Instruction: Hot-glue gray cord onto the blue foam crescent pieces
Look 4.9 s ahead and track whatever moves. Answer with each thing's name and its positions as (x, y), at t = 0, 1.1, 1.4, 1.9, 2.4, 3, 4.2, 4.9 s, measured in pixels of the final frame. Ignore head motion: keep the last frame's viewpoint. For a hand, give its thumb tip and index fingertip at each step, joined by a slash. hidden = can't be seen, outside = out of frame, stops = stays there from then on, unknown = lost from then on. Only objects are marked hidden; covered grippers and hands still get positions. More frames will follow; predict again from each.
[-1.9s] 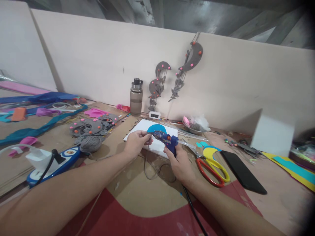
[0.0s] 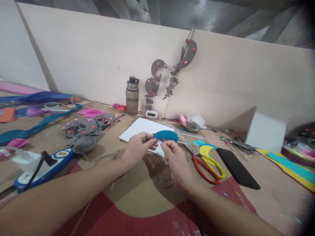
blue foam crescent: (166, 135) (168, 138) (168, 137) (171, 139) (171, 141) (155, 139) (153, 129) (139, 119)
gray cord: (158, 172) (158, 176) (158, 176) (158, 176) (157, 176) (158, 173) (161, 160) (156, 139)
left hand: (158, 139)/(156, 141) (158, 141)/(156, 145) (157, 142)/(159, 146) (157, 141)/(157, 144) (157, 142)/(157, 144) (162, 146)/(158, 146) (160, 143)/(159, 146) (148, 131)/(148, 132)

